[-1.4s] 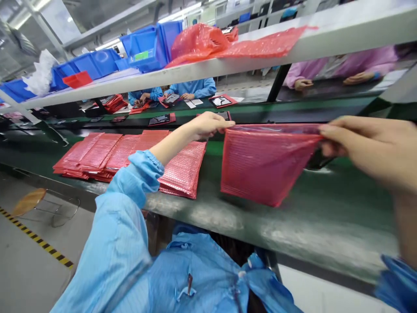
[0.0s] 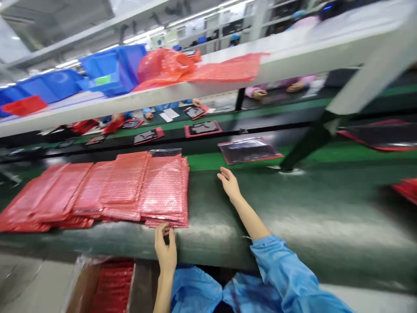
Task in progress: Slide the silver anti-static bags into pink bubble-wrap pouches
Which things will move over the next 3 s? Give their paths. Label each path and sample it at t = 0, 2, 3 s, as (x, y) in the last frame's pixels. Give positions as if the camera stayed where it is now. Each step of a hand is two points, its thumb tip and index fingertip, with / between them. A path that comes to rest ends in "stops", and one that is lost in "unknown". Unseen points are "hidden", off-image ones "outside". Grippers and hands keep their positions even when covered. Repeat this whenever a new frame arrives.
silver anti-static bag: (166, 153) (165, 141) (247, 202)
pink bubble-wrap pouch: hidden (176, 151) (238, 209)
left hand: (171, 228)/(170, 224) (182, 232)/(185, 229) (229, 227)/(228, 214)
right hand: (219, 173)/(220, 167) (189, 139)/(194, 138) (269, 208)/(272, 219)

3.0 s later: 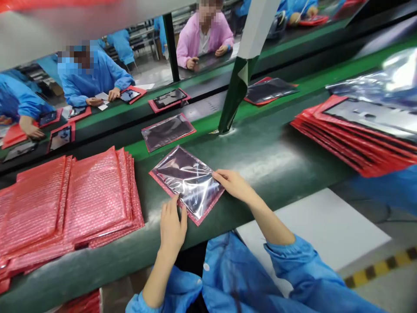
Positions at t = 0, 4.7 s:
silver anti-static bag: (187, 180) (214, 265)
right hand: (212, 175)/(217, 184) (241, 231)/(237, 207)

